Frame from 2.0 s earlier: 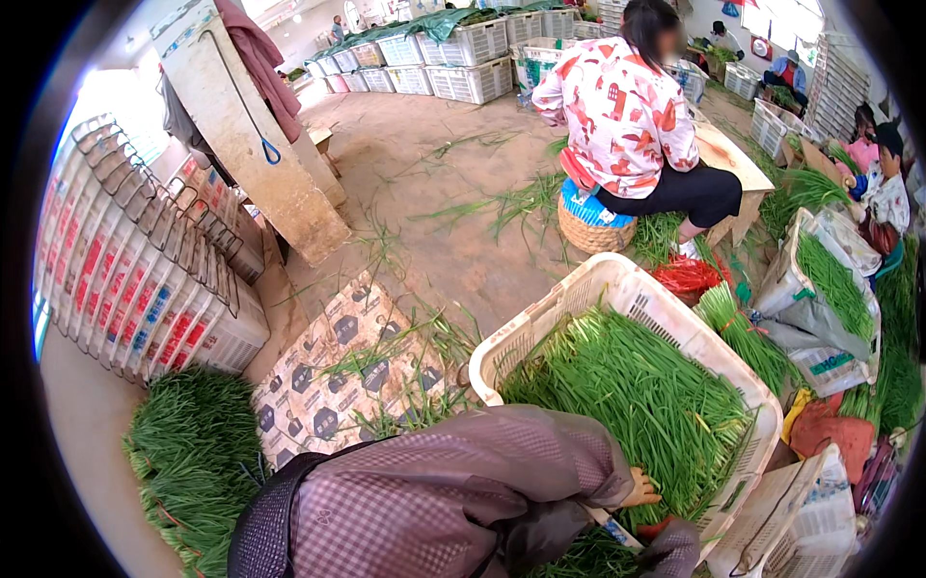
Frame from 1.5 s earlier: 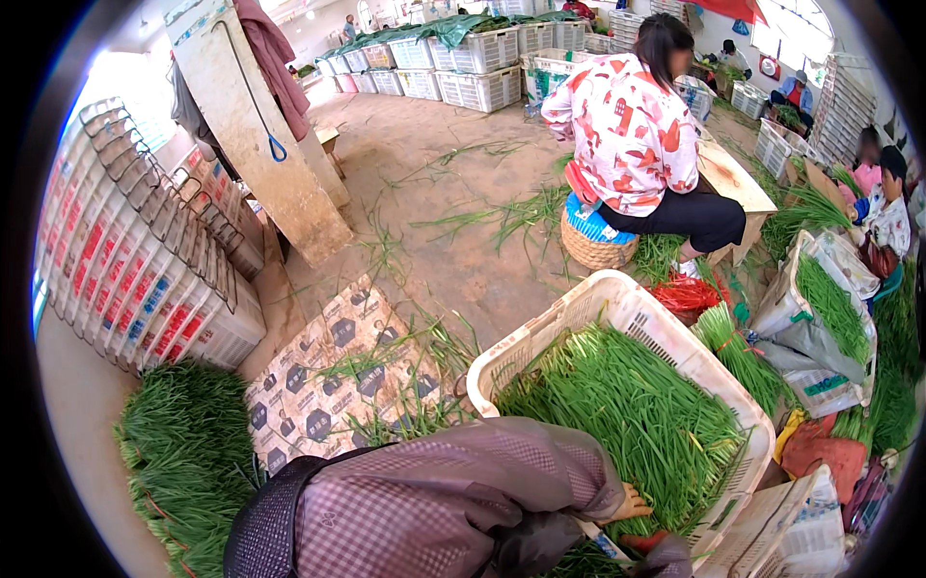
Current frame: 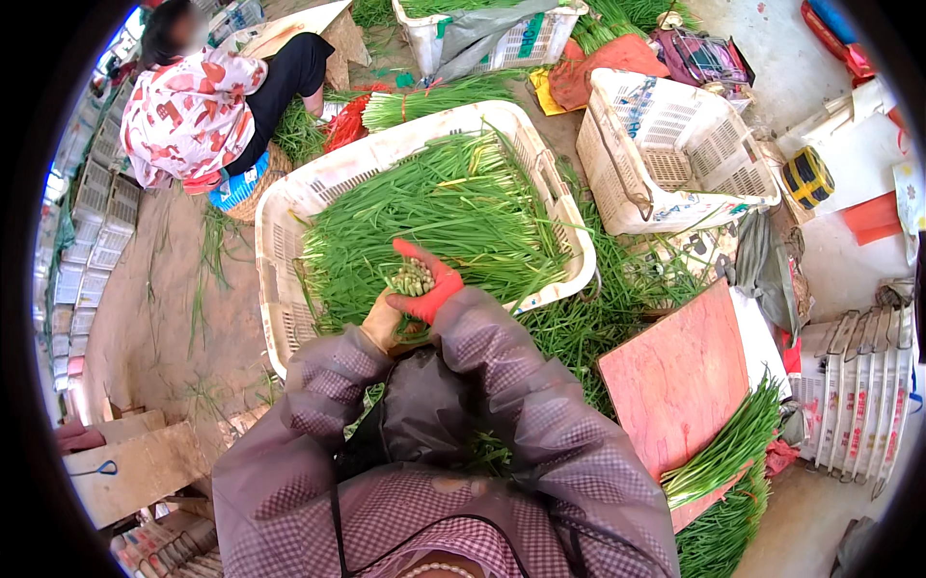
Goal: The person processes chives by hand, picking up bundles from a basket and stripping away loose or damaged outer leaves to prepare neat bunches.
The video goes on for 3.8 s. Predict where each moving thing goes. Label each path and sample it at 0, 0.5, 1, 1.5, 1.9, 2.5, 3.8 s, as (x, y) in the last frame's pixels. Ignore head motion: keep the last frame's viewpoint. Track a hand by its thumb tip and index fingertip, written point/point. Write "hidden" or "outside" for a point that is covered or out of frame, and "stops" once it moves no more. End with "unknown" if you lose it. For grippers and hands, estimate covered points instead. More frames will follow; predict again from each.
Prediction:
bunch of green chives: (411, 280) (609, 292) (551, 420) (692, 362) (790, 421) (781, 406) (428, 356)
left hand: (433, 318)/(443, 287) (471, 371)/(499, 366) (536, 450)/(541, 471) (586, 478)/(604, 426) (623, 525)/(684, 431) (738, 468)/(777, 409) (367, 315)/(371, 290)
right hand: (394, 299)/(399, 255) (606, 346)/(628, 323) (509, 530)/(477, 507) (621, 494)/(658, 392) (704, 456)/(752, 408) (735, 420)/(764, 372) (616, 420)/(608, 425)

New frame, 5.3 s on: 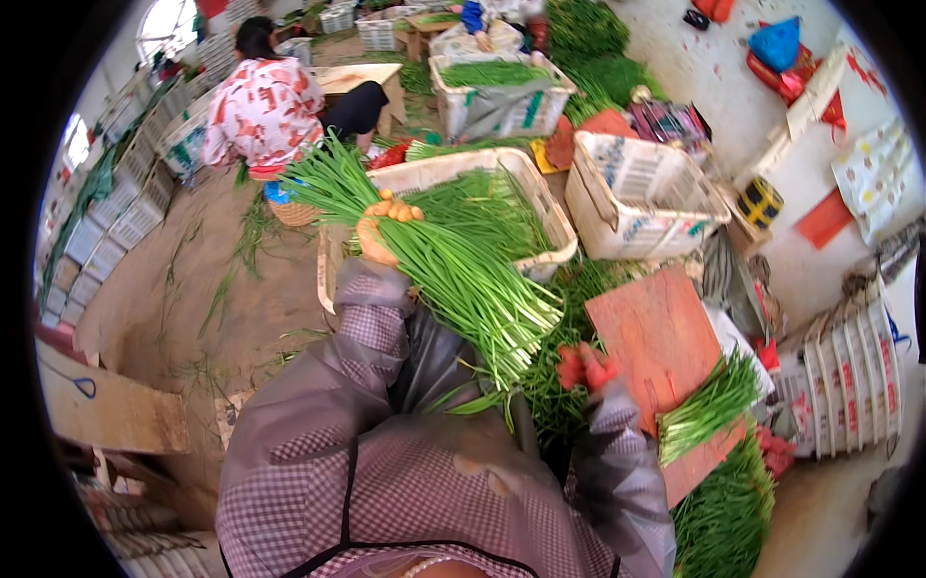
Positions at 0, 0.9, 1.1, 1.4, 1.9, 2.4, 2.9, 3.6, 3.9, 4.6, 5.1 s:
bunch of green chives: (431, 263) (418, 256) (426, 249) (444, 248) (432, 254) (435, 255) (425, 263) (407, 285) stops
left hand: (382, 207)/(385, 205) (378, 202)/(377, 202) (380, 200)/(379, 198) (391, 201)/(390, 199) (378, 204)/(375, 200) (381, 215)/(378, 201) (371, 222)/(368, 209) (356, 234)/(360, 222) (345, 233)/(350, 221) (342, 225)/(346, 212) (342, 229)/(344, 215)
right hand: (583, 345)/(564, 351) (559, 351)/(543, 357) (547, 374)/(544, 355) (501, 316)/(494, 308) (603, 364)/(589, 361) (519, 326)/(526, 306) (528, 310)/(510, 300) (501, 351)/(478, 337) (607, 385)/(594, 387) (486, 366)/(485, 342) (562, 363)/(555, 347)

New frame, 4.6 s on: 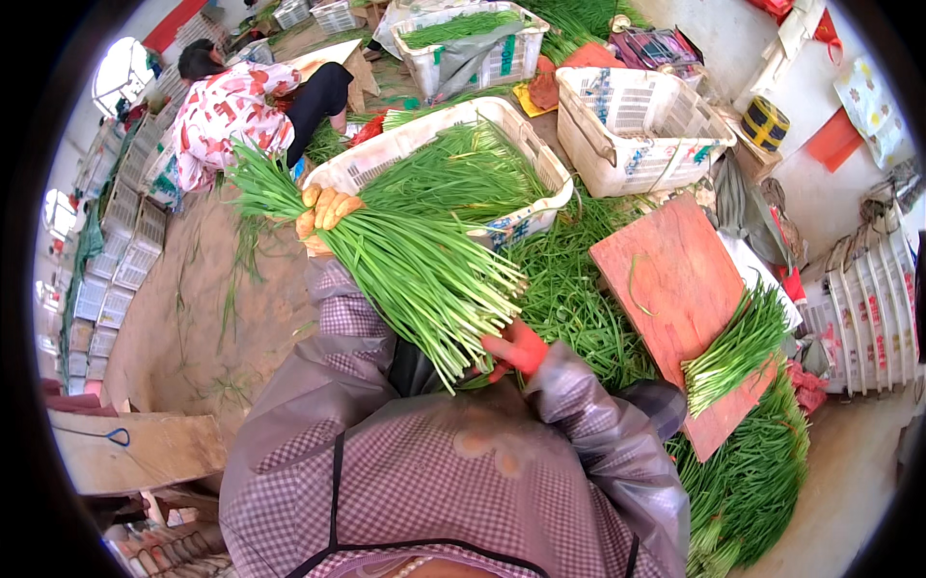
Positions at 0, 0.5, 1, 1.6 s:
right hand: (484, 337)/(485, 308) (570, 321)/(561, 304) (539, 354)/(535, 342) (504, 301)/(498, 294)

